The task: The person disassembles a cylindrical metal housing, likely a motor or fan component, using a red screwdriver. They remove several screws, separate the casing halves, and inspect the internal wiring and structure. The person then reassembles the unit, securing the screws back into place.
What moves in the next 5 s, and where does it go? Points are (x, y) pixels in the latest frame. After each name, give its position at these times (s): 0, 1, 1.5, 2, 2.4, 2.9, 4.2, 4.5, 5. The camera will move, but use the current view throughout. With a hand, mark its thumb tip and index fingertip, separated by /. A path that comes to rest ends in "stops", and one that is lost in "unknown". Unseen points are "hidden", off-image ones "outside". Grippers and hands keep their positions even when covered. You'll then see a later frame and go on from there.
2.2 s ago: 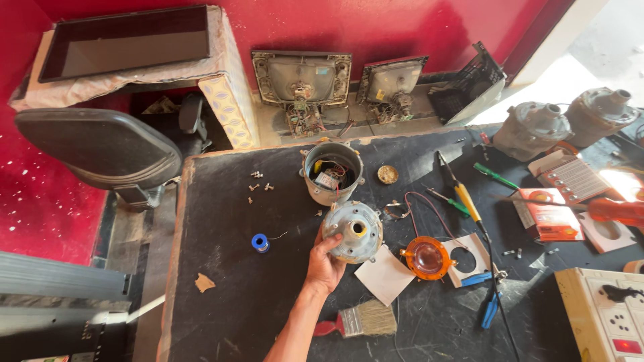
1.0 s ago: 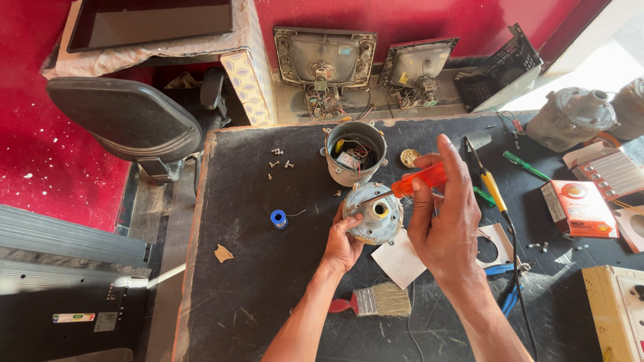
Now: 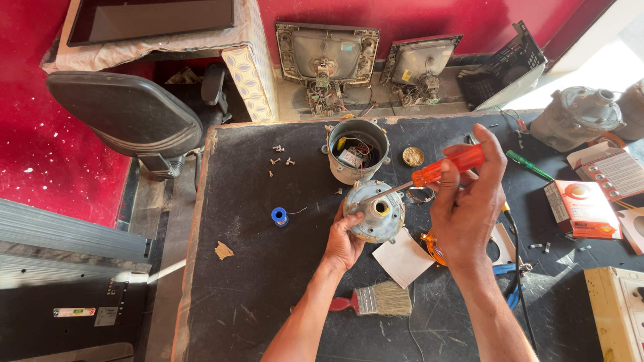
red-handled screwdriver: (424, 176) (388, 184) (388, 181) (383, 180) (382, 182) (385, 182) (398, 181) (498, 198) (400, 215)
right hand: (447, 160)/(478, 130) (376, 188)/(398, 139) (373, 184)/(395, 138) (369, 189)/(389, 139) (366, 190)/(392, 139) (371, 187)/(395, 138) (402, 179)/(428, 150) (471, 179)/(486, 161) (378, 247)/(402, 183)

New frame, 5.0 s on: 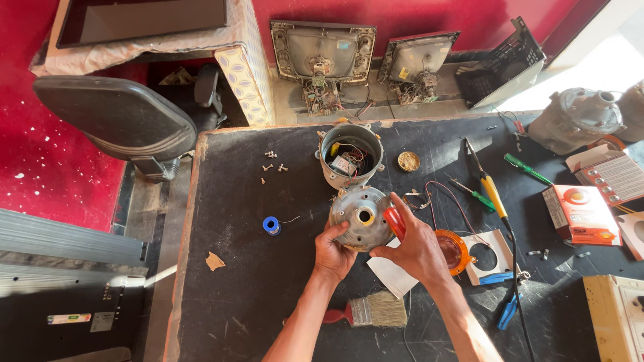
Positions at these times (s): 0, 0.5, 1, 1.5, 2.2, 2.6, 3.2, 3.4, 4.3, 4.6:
gray metal housing with conical top: (361, 218) (361, 218) (367, 212) (362, 218) (364, 218) (371, 216) (375, 216) (372, 218) (364, 219) (364, 219)
red-handled screwdriver: (394, 223) (396, 226) (314, 208) (251, 264) (232, 243) (236, 250) stops
small silver screw: (282, 168) (282, 168) (282, 168) (282, 168) (282, 168) (278, 168) (275, 165) (289, 177) (361, 241) (359, 243)
left hand: (344, 223)/(350, 201) (343, 222)/(349, 199) (319, 223)/(349, 203) (344, 224)/(347, 200) (347, 224)/(348, 201) (349, 222)/(358, 221) (355, 222)/(358, 211) (351, 224)/(351, 208) (345, 226)/(349, 201) (345, 226)/(350, 202)
right hand: (372, 258)/(395, 192) (368, 255)/(396, 194) (294, 224)/(310, 200) (243, 271)/(225, 247) (222, 252)/(212, 239) (273, 176)/(273, 160) (270, 167)/(271, 164) (278, 190)/(276, 183) (361, 247)/(361, 238) (359, 250)/(363, 239)

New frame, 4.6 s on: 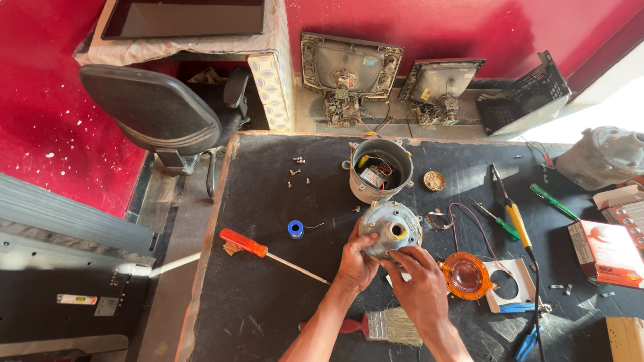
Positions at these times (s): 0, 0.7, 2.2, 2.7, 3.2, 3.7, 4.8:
red-handled screwdriver: (260, 250) (257, 253) (454, 249) (446, 250) (445, 250) stops
left hand: (371, 237)/(377, 213) (373, 240)/(374, 213) (387, 251)/(383, 213) stops
right hand: (386, 262)/(392, 251) (265, 266)/(257, 245) (434, 254)/(512, 231) (436, 254)/(482, 219) (438, 254)/(478, 213) (437, 257)/(475, 217) (438, 255)/(470, 222)

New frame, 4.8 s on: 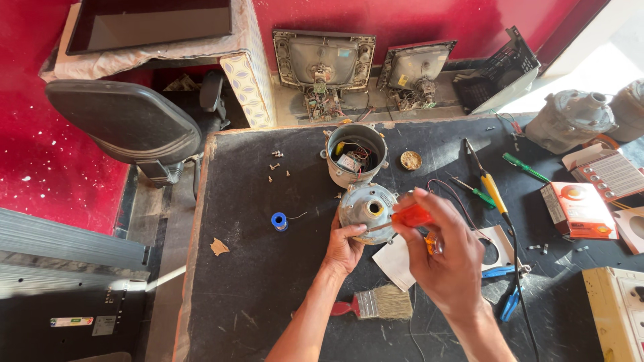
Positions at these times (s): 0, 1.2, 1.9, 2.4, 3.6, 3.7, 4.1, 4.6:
red-handled screwdriver: (402, 219) (381, 246) (403, 232) (395, 227) (274, 280) stops
small silver screw: (279, 154) (279, 154) (279, 154) (279, 154) (279, 154) (279, 154) (282, 151) (385, 203)
left hand: (362, 228)/(359, 196) (356, 228)/(355, 200) (358, 228)/(353, 197) (356, 228)/(351, 197) (354, 226)/(353, 202) (353, 226)/(352, 202) (345, 229)/(346, 207) (351, 227)/(350, 198)
right hand: (400, 222)/(422, 185) (389, 270)/(375, 247) (399, 235)/(426, 209) (389, 226)/(410, 200) (275, 162)/(278, 158) (276, 157)/(281, 150) (279, 152)/(283, 151) (385, 207)/(388, 197)

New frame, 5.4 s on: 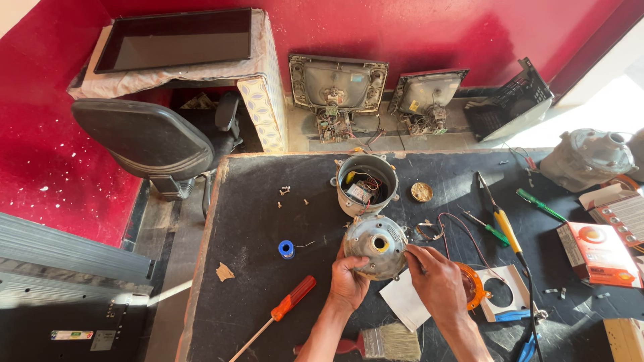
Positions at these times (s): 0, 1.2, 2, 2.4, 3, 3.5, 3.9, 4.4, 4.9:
red-handled screwdriver: (280, 313) (280, 313) (270, 323) (498, 290) (497, 260) (491, 259) (490, 260) (481, 258) (475, 246)
right hand: (407, 256)/(408, 246) (397, 253)/(406, 251) (297, 324)/(288, 312) (534, 304)/(570, 273) (510, 255)/(563, 226) (503, 253)/(552, 226) (500, 257)/(546, 230) (480, 249)/(527, 219) (472, 239)/(513, 194)

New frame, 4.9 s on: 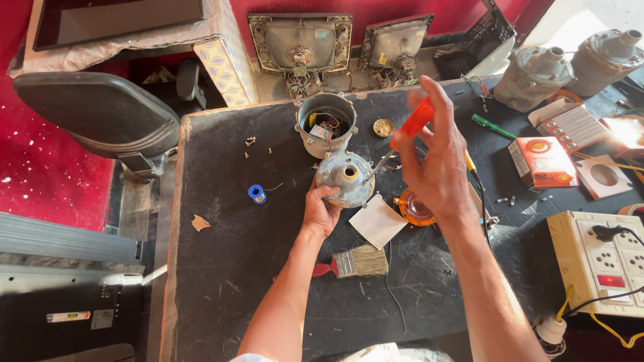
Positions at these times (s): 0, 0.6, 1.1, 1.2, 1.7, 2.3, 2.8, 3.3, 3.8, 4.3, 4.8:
red-handled screwdriver: (401, 138) (406, 142) (407, 143) (409, 144) (404, 142) (402, 133) (395, 138) (394, 144) (388, 145) (236, 249) (249, 249)
right hand: (400, 134)/(423, 79) (393, 135)/(423, 87) (403, 133)/(431, 84) (396, 136)/(429, 86) (396, 133)/(424, 85) (389, 131)/(416, 79) (389, 133)/(407, 92) (392, 143)/(406, 107) (384, 139)/(394, 101) (221, 274)/(198, 269) (253, 152)/(235, 136)

